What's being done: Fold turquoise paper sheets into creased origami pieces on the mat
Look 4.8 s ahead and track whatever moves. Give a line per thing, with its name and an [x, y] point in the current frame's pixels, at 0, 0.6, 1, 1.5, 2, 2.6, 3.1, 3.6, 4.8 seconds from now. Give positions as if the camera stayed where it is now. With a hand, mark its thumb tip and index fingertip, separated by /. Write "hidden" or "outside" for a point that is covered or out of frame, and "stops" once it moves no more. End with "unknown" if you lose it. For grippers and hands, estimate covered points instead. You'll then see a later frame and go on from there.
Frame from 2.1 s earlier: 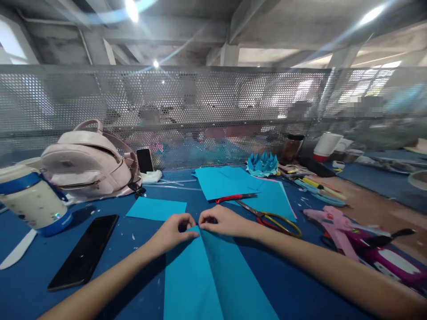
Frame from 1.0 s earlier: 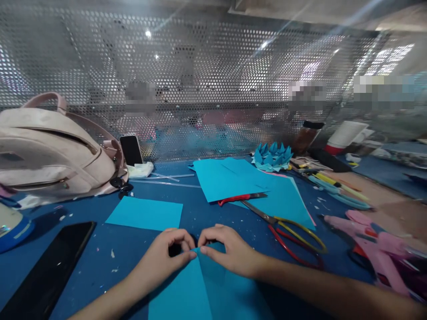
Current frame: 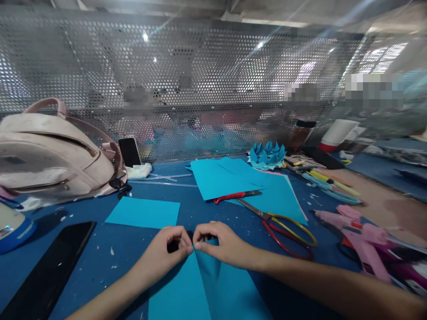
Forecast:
large creased turquoise paper sheet: [204, 288] [200, 289] [200, 293] [203, 298] [188, 290] [183, 279] [183, 279] [187, 269] [184, 270]
left hand: [195, 246]/[189, 252] [194, 251]/[182, 256] [196, 251]/[180, 257] [192, 257]/[175, 257] [170, 238]/[160, 252] [169, 240]/[159, 253] [166, 237]/[161, 243] [160, 226]/[154, 231] [157, 223]/[152, 235]
right hand: [196, 245]/[196, 249] [196, 244]/[198, 250] [195, 245]/[198, 250] [197, 235]/[201, 238] [198, 230]/[199, 231] [197, 229]/[200, 234] [198, 224]/[201, 229] [204, 215]/[200, 218] [200, 222]/[209, 225]

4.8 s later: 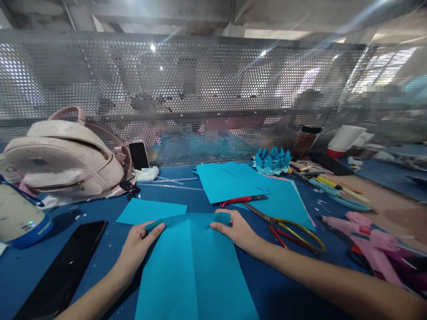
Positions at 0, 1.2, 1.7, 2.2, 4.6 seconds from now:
left hand: [167, 224]/[162, 235] [171, 228]/[153, 239] [169, 227]/[156, 238] [170, 227]/[158, 238] [170, 226]/[145, 237]
right hand: [209, 224]/[216, 227] [209, 222]/[218, 226] [210, 221]/[220, 226] [210, 222]/[221, 225] [212, 218]/[211, 220]

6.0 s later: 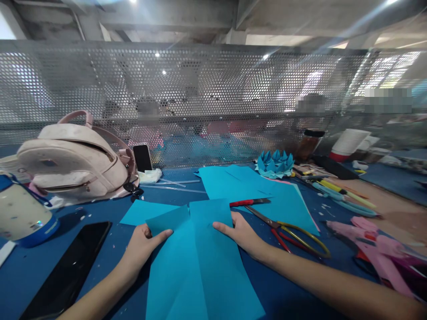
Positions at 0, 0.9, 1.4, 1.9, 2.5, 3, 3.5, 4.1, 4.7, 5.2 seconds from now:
large creased turquoise paper sheet: [199, 265] [200, 268] [200, 269] [200, 268] [201, 269] [202, 267] [202, 267] [202, 267] [184, 230] [184, 213]
left hand: [172, 229]/[145, 236] [175, 231]/[149, 239] [174, 231]/[151, 240] [174, 231]/[147, 238] [175, 231]/[156, 240] [180, 237]/[178, 230] [180, 234]/[173, 234] [178, 234]/[176, 229] [159, 217]/[155, 217] [162, 225]/[160, 217]
right hand: [213, 223]/[212, 223] [213, 219]/[232, 223] [213, 219]/[231, 223] [214, 219]/[229, 224] [214, 219]/[229, 226] [215, 216]/[230, 222] [215, 217]/[224, 224] [214, 216]/[217, 222] [217, 228]/[208, 221] [212, 228]/[208, 221]

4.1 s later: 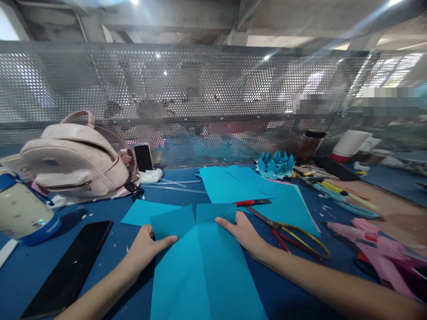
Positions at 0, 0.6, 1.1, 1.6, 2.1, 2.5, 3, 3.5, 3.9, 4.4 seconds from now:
large creased turquoise paper sheet: [203, 267] [185, 230] [185, 213] [216, 290] [217, 311] [210, 313] [203, 314] stops
left hand: [179, 234]/[177, 229] [160, 216]/[156, 216] [163, 224]/[162, 217] unknown
right hand: [215, 216]/[218, 222] [218, 228]/[208, 221] [213, 228]/[208, 221] [217, 251]/[228, 248] [207, 282]/[220, 268] [210, 267]/[206, 267] [204, 270]/[199, 271] [205, 270]/[201, 270] stops

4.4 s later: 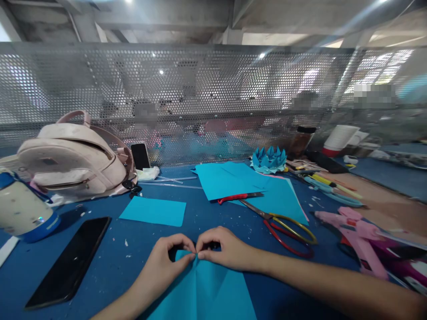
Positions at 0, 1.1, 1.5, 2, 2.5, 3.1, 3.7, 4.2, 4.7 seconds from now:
large creased turquoise paper sheet: [197, 292] [198, 292] [198, 293] [198, 294] [197, 292] [197, 289] [192, 268] [193, 262] [194, 255]
left hand: [193, 253]/[196, 255] [194, 254]/[197, 258] [194, 253]/[196, 258] [193, 256]/[194, 255] [194, 252]/[194, 257] [194, 248]/[194, 253] [179, 235]/[171, 244] [178, 229]/[170, 240] [164, 218]/[161, 220]
right hand: [199, 257]/[197, 258] [199, 258]/[197, 260] [199, 258]/[197, 261] [199, 256]/[196, 257] [199, 256]/[196, 258] [198, 252]/[197, 254] [202, 231]/[206, 234] [205, 216]/[206, 221] [214, 212]/[195, 218]

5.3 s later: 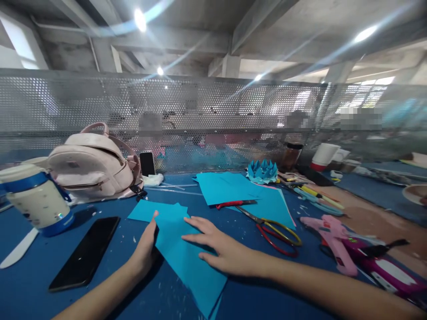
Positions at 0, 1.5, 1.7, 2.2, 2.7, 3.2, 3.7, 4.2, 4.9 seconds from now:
left hand: [165, 211]/[175, 215] [181, 227]/[185, 221] [179, 224]/[181, 217] [178, 222]/[178, 224] [179, 225]/[185, 229] [178, 226]/[184, 228] [179, 225]/[186, 226] [182, 228]/[190, 227] [184, 230]/[192, 232]
right hand: [202, 256]/[182, 237] [195, 217]/[194, 231] [191, 227]/[208, 246] [193, 231]/[215, 251] [195, 223]/[207, 235] [202, 208]/[199, 215] [200, 211]/[205, 225] [200, 211]/[205, 218] [201, 209]/[206, 214]

